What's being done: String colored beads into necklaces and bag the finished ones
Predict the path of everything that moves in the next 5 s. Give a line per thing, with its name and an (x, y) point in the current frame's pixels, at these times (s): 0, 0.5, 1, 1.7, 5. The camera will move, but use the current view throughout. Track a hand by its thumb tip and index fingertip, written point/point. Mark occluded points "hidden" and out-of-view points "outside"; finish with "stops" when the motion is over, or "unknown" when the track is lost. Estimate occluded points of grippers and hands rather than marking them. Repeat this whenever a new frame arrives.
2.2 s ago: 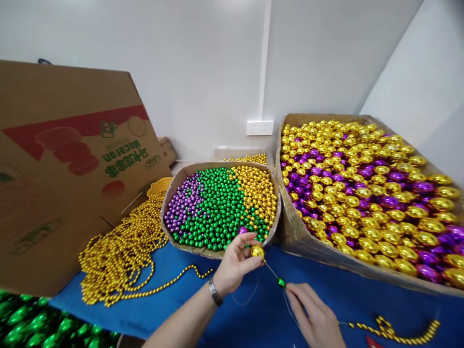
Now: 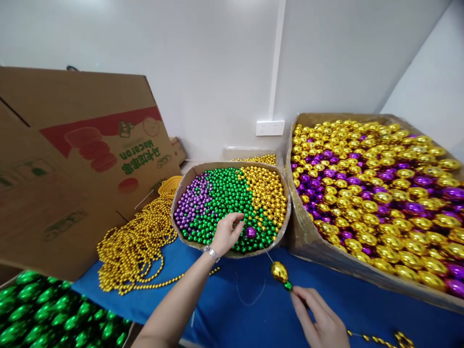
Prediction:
long beading needle: (276, 267) (269, 269) (263, 272) (260, 267) hidden
small green bead: (289, 286) (283, 288) (277, 290) (276, 288) hidden
medium gold bead: (279, 272) (273, 274) (267, 277) (266, 274) hidden
small purple bead: hidden hidden (220, 217) (247, 249) hidden
left hand: (243, 223)/(246, 217) (198, 209)/(200, 205) (218, 215)/(220, 212) (250, 250)/(251, 245) outside/(107, 336)

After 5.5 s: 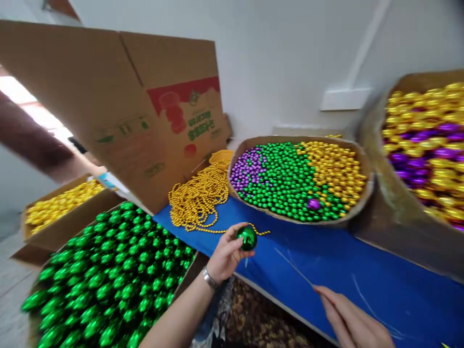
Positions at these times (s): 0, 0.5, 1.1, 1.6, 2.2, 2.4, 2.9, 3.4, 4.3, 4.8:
long beading needle: (294, 268) (319, 284) (325, 287) (333, 294) (337, 296) hidden hidden hidden (351, 254) (357, 261)
small purple bead: hidden hidden hidden hidden hidden hidden hidden hidden (380, 310) (369, 306)
large green bead: (246, 238) (281, 241) (308, 264) (317, 274) (323, 277) (331, 277) hidden hidden (364, 272) (349, 278)
small gold bead: hidden hidden hidden hidden hidden hidden hidden hidden (331, 226) (336, 274)
left hand: (243, 240)/(245, 225) (264, 229)/(286, 238) (291, 250)/(300, 244) (319, 281)/(310, 253) (324, 282)/(315, 254) (334, 291)/(324, 254) (342, 192)/(347, 189) (357, 192)/(357, 190) (334, 222)/(333, 222) (336, 257)/(335, 258)
right hand: (333, 311)/(317, 290) (353, 321)/(335, 302) (348, 316)/(331, 297) (353, 319)/(337, 302) (355, 320)/(337, 301) (355, 315)/(337, 297) unknown

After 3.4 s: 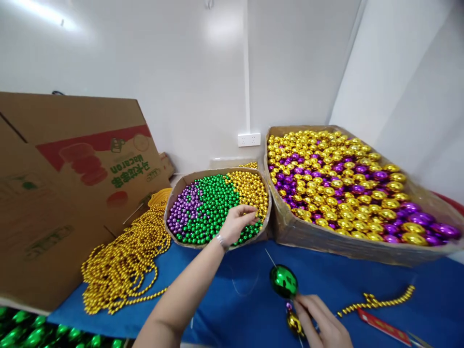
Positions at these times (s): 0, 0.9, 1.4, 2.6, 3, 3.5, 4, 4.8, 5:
long beading needle: hidden (255, 271) (253, 278) (295, 342) (269, 289) (262, 293) (261, 300) (264, 300) (265, 300)
small purple bead: hidden (278, 317) (278, 316) (281, 271) stops
large green bead: hidden (266, 284) (258, 298) (275, 280) (272, 269) stops
small gold bead: hidden (244, 249) (257, 295) (274, 296) stops
medium purple bead: (240, 227) (240, 227) (240, 227) (240, 227) (241, 228) (241, 260) (237, 264) (246, 274) (247, 274)
left hand: (256, 214)/(258, 211) (241, 246)/(243, 246) (248, 278)/(250, 279) (272, 279)/(275, 258) (250, 232)/(249, 225) (235, 255)/(239, 250) (232, 257)/(231, 257) (244, 273)/(239, 264) (245, 277)/(241, 265)

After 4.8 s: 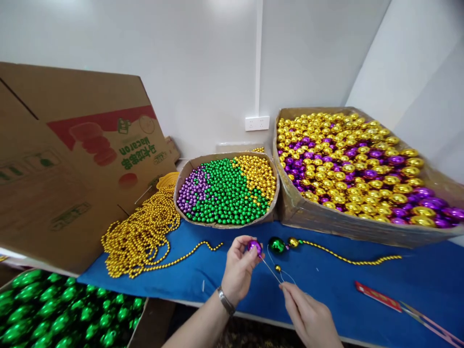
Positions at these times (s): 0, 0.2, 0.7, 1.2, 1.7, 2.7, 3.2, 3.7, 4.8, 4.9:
long beading needle: (270, 270) (272, 270) (272, 268) (269, 252) (269, 251) (279, 253) hidden hidden (277, 241) (277, 241)
medium purple bead: (254, 248) (255, 248) (255, 249) (280, 267) (280, 266) (287, 262) hidden hidden (284, 246) (284, 247)
medium gold bead: hidden hidden hidden hidden hidden hidden hidden (292, 187) (272, 221) (272, 221)
left hand: (254, 246)/(249, 238) (255, 249)/(251, 240) (256, 252)/(251, 241) (242, 226)/(242, 219) (230, 210)/(234, 208) (277, 239)/(276, 227) (323, 197)/(328, 192) (299, 185)/(297, 180) (273, 220)/(269, 215) (273, 220)/(268, 215)
right hand: (289, 295)/(280, 286) (290, 293)/(280, 285) (290, 292)/(281, 284) (294, 286)/(285, 277) (295, 286)/(285, 277) (305, 280)/(292, 272) unknown

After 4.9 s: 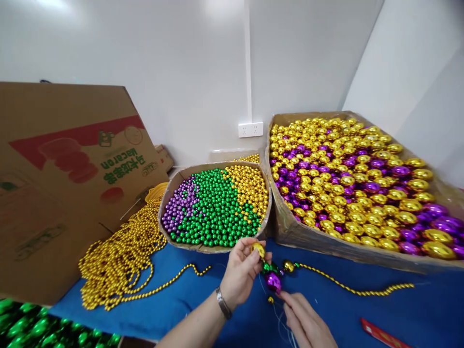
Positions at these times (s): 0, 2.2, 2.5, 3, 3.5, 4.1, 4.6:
long beading needle: (268, 269) (251, 273) (249, 275) (251, 275) (251, 278) (247, 282) hidden
medium purple bead: (273, 282) (265, 292) (263, 293) (266, 294) (266, 296) (267, 307) (260, 301)
small green bead: (267, 268) (253, 278) (252, 279) (254, 279) (253, 282) (258, 299) hidden
medium gold bead: (258, 251) (246, 265) (244, 266) (245, 266) (244, 270) (254, 292) (251, 287)
small purple bead: hidden (226, 245) (227, 247) (229, 250) (229, 254) (246, 283) hidden
left hand: (258, 251)/(255, 242) (226, 243)/(229, 240) (226, 243)/(229, 242) (227, 245)/(233, 246) (227, 247)/(234, 248) (243, 275)/(245, 276) (238, 269)/(244, 256)
right hand: (290, 310)/(278, 293) (273, 307)/(269, 304) (273, 308)/(268, 304) (274, 309)/(269, 303) (276, 310)/(272, 305) (274, 314)/(269, 300) (262, 285)/(254, 286)

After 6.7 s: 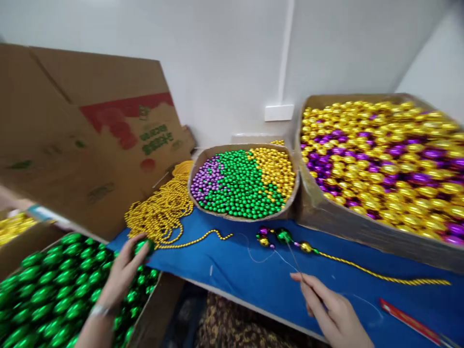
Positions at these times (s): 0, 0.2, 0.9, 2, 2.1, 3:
long beading needle: (294, 259) (256, 268) (264, 269) (266, 269) (266, 270) (273, 279)
large green bead: hidden (211, 232) (237, 242) (238, 245) (238, 245) (255, 260)
right hand: (303, 288)/(291, 276) (283, 300)/(271, 287) (291, 300)/(278, 287) (302, 304)/(287, 288) (302, 305)/(287, 289) (290, 296)/(277, 286)

